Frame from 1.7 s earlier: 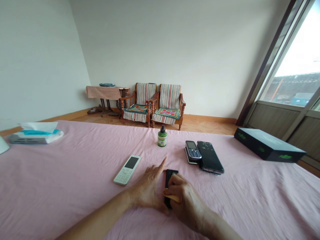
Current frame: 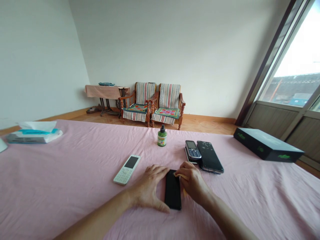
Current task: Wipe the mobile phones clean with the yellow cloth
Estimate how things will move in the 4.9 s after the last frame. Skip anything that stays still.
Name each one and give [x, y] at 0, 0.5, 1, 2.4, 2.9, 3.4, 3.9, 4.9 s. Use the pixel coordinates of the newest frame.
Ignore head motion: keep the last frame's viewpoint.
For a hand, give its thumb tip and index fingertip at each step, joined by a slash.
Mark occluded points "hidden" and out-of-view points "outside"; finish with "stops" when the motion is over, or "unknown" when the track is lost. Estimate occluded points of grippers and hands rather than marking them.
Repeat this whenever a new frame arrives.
yellow cloth: [179, 176] [180, 174] [177, 175] [180, 175] [181, 180] [187, 209] [183, 170] [198, 197]
right hand: [182, 176]/[173, 179] [182, 173]/[176, 175] [179, 174]/[173, 179] [182, 177]/[173, 179] [179, 177]/[176, 186] [184, 209]/[182, 223] [181, 169]/[175, 170] [187, 184]/[189, 188]

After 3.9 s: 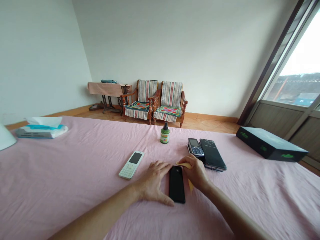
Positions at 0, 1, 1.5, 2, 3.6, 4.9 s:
yellow cloth: [186, 166] [201, 192] [203, 201] [203, 201] [208, 180] [205, 180]
slim black keypad phone: [177, 185] [176, 183] [176, 180] [170, 172] [195, 144] [196, 145]
left hand: [176, 209]/[176, 165] [175, 207]/[176, 167] [176, 194]/[181, 176] [171, 176]/[172, 165] [193, 144]/[192, 143] [143, 161]/[141, 146]
right hand: [184, 165]/[178, 166] [191, 179]/[192, 183] [193, 183]/[193, 184] [191, 181]/[192, 187] [202, 177]/[198, 177] [198, 179]/[196, 181]

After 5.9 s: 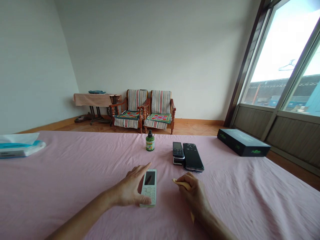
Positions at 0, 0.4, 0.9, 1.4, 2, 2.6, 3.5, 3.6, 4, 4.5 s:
yellow cloth: [184, 185] [181, 187] [163, 187] [154, 188] [153, 186] [156, 178] [154, 178] [156, 178] [159, 176] [157, 175]
left hand: [152, 206]/[152, 164] [144, 217]/[149, 164] [147, 218]/[149, 164] [148, 217]/[149, 164] [147, 220]/[150, 166] [147, 220]/[150, 165] [150, 220]/[151, 168] [151, 218]/[153, 173] [150, 216]/[155, 188] [153, 217]/[155, 190]
right hand: [179, 185]/[176, 186] [179, 187]/[174, 189] [166, 188]/[156, 189] [153, 186]/[150, 197] [155, 182]/[151, 192] [156, 177]/[151, 184] [155, 178]/[150, 184] [156, 177]/[151, 183] [160, 175]/[155, 180] [155, 174]/[150, 179]

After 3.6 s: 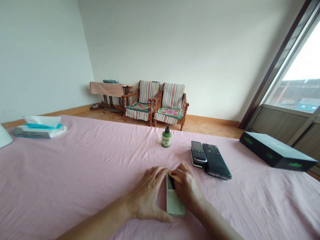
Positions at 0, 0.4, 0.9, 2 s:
left hand: [174, 223]/[173, 172] [172, 220]/[177, 189] stops

